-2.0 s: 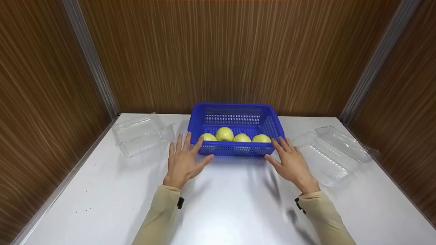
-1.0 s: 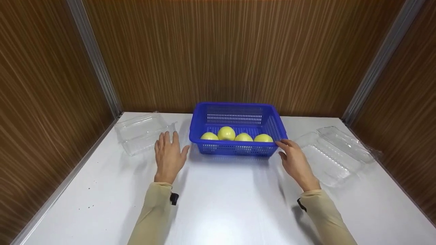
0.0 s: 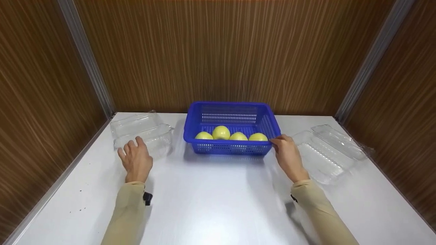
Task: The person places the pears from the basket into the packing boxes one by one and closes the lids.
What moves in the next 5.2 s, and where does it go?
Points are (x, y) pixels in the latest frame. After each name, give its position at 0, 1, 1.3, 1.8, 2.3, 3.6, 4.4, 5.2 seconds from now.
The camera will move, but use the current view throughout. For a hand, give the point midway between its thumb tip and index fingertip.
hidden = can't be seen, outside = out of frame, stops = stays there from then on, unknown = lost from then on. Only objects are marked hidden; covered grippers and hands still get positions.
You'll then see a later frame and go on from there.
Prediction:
clear plastic clamshell box: (141, 133) (143, 141) (145, 144) (144, 149) (147, 155) (149, 169) (170, 179) (195, 182)
left hand: (146, 144) (143, 163) (155, 165) (152, 176) (158, 181) (161, 179) (184, 189) (207, 200)

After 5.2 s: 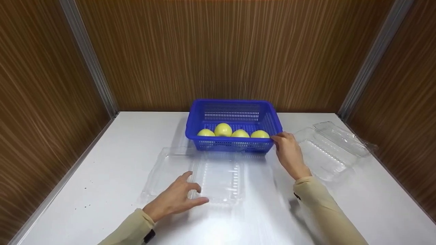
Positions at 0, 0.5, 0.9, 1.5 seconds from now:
clear plastic clamshell box: (195, 176) (201, 177) (204, 177) (206, 177)
left hand: (207, 195) (212, 195) (214, 193) (217, 192)
right hand: (277, 138) (273, 135) (268, 129) (260, 131)

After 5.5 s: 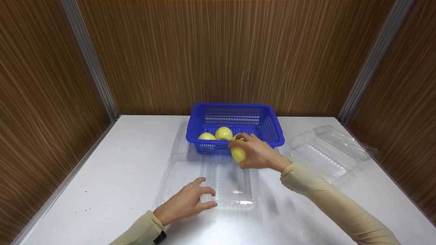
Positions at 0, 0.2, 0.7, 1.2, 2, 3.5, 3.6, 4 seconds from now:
yellow pear: (239, 153) (237, 164) (234, 187) (236, 192) (242, 192) stops
right hand: (238, 155) (236, 166) (235, 186) (233, 190) (233, 187) (243, 133) (244, 131) (240, 129)

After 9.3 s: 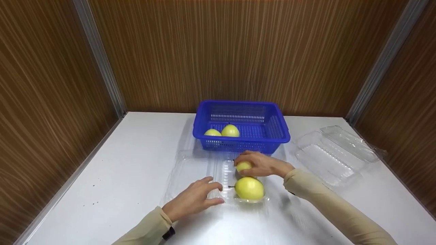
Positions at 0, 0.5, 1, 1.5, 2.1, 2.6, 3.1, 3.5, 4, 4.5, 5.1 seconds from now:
clear plastic clamshell box: (217, 177) (217, 177) (218, 178) (217, 178) (218, 178) (218, 178) (219, 178) (219, 177) (222, 175) (228, 172) (238, 171)
left hand: (227, 193) (226, 193) (226, 195) (225, 191) (219, 187) (192, 180) (179, 174) (178, 162) (180, 152) (195, 144) (228, 156)
right hand: (240, 168) (241, 169) (241, 170) (248, 162) (265, 161) stops

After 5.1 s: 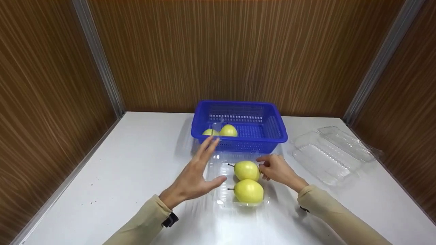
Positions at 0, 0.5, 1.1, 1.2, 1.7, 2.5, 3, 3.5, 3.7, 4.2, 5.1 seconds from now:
yellow pear: (249, 192) (249, 192) (249, 192) (249, 192) (249, 192) (243, 195) (233, 192) (226, 187) (224, 181) (223, 176) (218, 174)
left hand: (226, 157) (252, 170) (266, 193) (266, 195) (266, 197) (256, 196) (245, 191) (231, 180) (221, 172) (215, 168) (208, 169)
right hand: (261, 163) (262, 159) (264, 155) (265, 154) (260, 149) (264, 154) (267, 161) (269, 167) (271, 170) (273, 170) (268, 173)

